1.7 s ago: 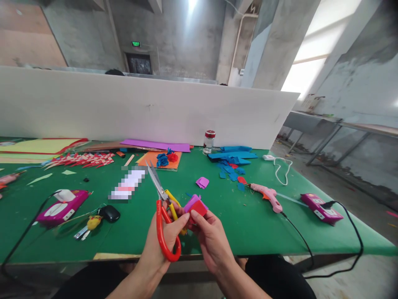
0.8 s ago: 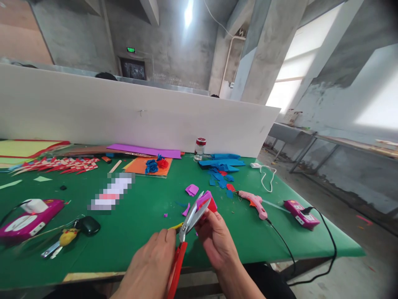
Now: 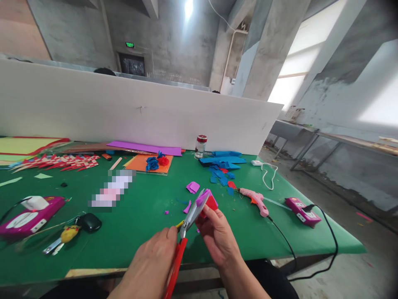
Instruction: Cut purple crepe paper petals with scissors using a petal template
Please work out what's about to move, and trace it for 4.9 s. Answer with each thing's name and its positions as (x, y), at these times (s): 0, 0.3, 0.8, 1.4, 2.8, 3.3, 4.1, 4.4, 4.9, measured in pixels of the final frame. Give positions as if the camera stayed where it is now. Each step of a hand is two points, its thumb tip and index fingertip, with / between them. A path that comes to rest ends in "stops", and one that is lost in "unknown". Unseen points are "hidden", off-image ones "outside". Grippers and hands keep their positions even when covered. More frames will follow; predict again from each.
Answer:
red and yellow handled scissors: (183, 231) (184, 232) (182, 234) (180, 235) (184, 237) (172, 219) (150, 208) (155, 210) (173, 235)
red petal template: (211, 203) (211, 203) (213, 204) (211, 206) (208, 213) (201, 223) (182, 224) (186, 230) (207, 215)
folded purple crepe paper piece: (203, 198) (204, 198) (204, 200) (204, 202) (201, 207) (204, 211) (180, 214) (187, 220) (204, 206)
left hand: (166, 252)/(177, 248) (166, 249)/(177, 251) (166, 249)/(176, 255) (167, 249)/(172, 254) (171, 254)/(179, 262) (180, 241)/(177, 241) (175, 218)/(165, 215) (179, 220)/(173, 219) (157, 258)/(167, 248)
right hand: (204, 205)/(204, 206) (204, 206)/(204, 206) (205, 207)/(204, 207) (204, 210)/(203, 211) (201, 218)/(200, 216) (195, 225)/(195, 225) (179, 228)/(181, 220) (183, 222)/(182, 223) (204, 209)/(204, 210)

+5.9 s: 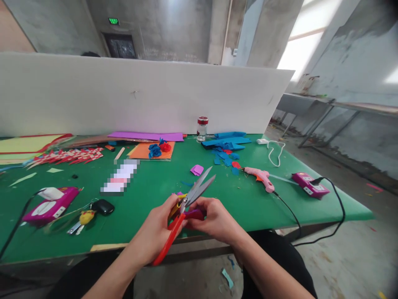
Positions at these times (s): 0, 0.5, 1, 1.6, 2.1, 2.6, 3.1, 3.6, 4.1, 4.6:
red and yellow handled scissors: (183, 207) (148, 192) (153, 196) (159, 195) (162, 196) (167, 196) (164, 193) (153, 191) (168, 198) (176, 210)
red petal template: (195, 216) (183, 196) (187, 201) (190, 205) (188, 206) (190, 207) (187, 207) (184, 202) (187, 213) (206, 194)
folded purple crepe paper piece: (196, 213) (184, 186) (185, 191) (190, 196) (188, 197) (191, 196) (187, 198) (184, 196) (187, 205) (206, 185)
left hand: (187, 220)/(184, 215) (177, 196)/(166, 194) (182, 199)/(171, 197) (185, 202)/(176, 199) (188, 204)/(178, 205) (187, 205)/(179, 205) (187, 205)/(178, 205) (180, 199)/(171, 197) (181, 208)/(178, 206) (167, 225)/(171, 220)
right hand: (187, 224)/(188, 219) (186, 203)/(183, 192) (189, 196)/(182, 199) (188, 198)/(184, 201) (187, 199)/(185, 207) (200, 187)/(191, 200) (184, 204)/(187, 207) (186, 201)/(188, 202) (182, 207)/(183, 209) (205, 188)/(205, 189)

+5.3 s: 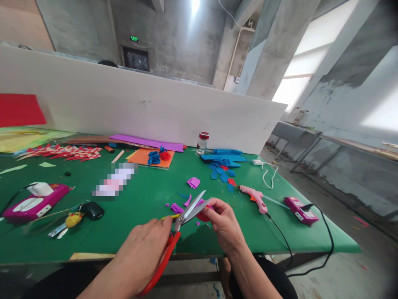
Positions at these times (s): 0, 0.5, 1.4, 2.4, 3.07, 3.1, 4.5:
left hand: (160, 239)/(171, 233) (159, 243)/(173, 235) (160, 233)/(168, 230) (163, 237)/(170, 238) (160, 240)/(169, 244) (160, 240)/(169, 245) (157, 245)/(166, 243)

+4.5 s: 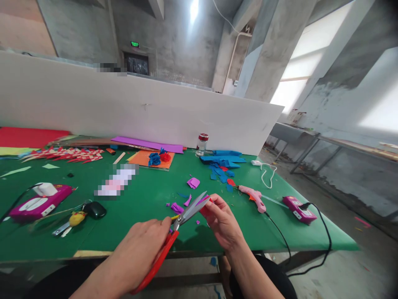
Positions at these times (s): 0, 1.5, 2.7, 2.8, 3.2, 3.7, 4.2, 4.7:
red and yellow handled scissors: (175, 225) (174, 227) (171, 205) (166, 199) (156, 198) (164, 201) (167, 201) (161, 194)
red petal template: (206, 208) (205, 208) (202, 204) (196, 208) (181, 217) (181, 223) (183, 222) (174, 223)
folded purple crepe paper piece: (204, 200) (204, 200) (198, 200) (195, 202) (180, 210) (178, 216) (180, 214) (176, 215)
left hand: (158, 242)/(167, 240) (160, 243)/(164, 250) (175, 220)/(178, 219) (180, 217)/(180, 209) (179, 214)/(170, 209) (181, 219)/(172, 215) (180, 221)/(174, 216) (172, 214)/(168, 210)
right hand: (207, 201)/(210, 203) (205, 201)/(208, 204) (204, 200)/(206, 202) (199, 203)/(200, 205) (184, 213)/(184, 212) (183, 213)/(184, 219) (183, 213)/(182, 214) (184, 211)/(182, 217)

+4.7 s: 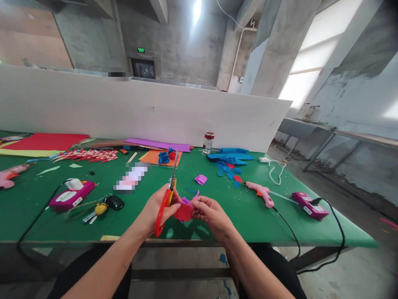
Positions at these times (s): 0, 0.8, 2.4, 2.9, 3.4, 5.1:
red and yellow handled scissors: (171, 186) (172, 189) (155, 187) (176, 200) (178, 178) hidden
red petal template: (183, 213) (187, 208) (175, 175) stops
folded purple crepe paper piece: (186, 203) (189, 198) (200, 179) stops
left hand: (182, 204)/(178, 201) (182, 205)/(177, 203) (162, 198)/(158, 196) (171, 207)/(172, 201) (170, 189)/(173, 185) unknown
right hand: (192, 201)/(191, 207) (193, 197)/(188, 201) (205, 180)/(205, 177) (237, 166)/(237, 168) (241, 167)/(243, 165) unknown

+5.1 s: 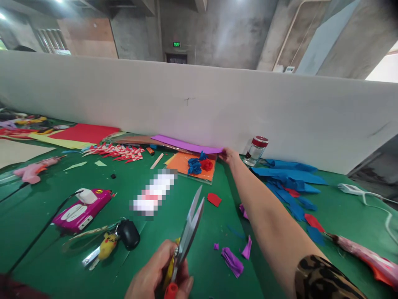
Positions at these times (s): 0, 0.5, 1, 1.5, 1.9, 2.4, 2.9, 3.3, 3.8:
red and yellow handled scissors: hidden hidden (166, 257) (180, 226) (191, 217) (226, 223) (202, 211) (205, 213) (209, 217)
folded purple crepe paper piece: (243, 211) (243, 211) (243, 211) (243, 211) (243, 211) (243, 211) (252, 203) (259, 206) (287, 212)
stack of purple crepe petals: (249, 210) (249, 210) (249, 210) (249, 210) (249, 210) (252, 208) (254, 207) (259, 209) (285, 215)
long purple crepe paper strip: hidden hidden (189, 146) (243, 96) (295, 96) (290, 241) (249, 212) (247, 219) (254, 227)
red paper petal: (313, 223) (313, 223) (313, 223) (313, 223) (313, 223) (313, 223) (313, 223) (313, 223) (316, 214)

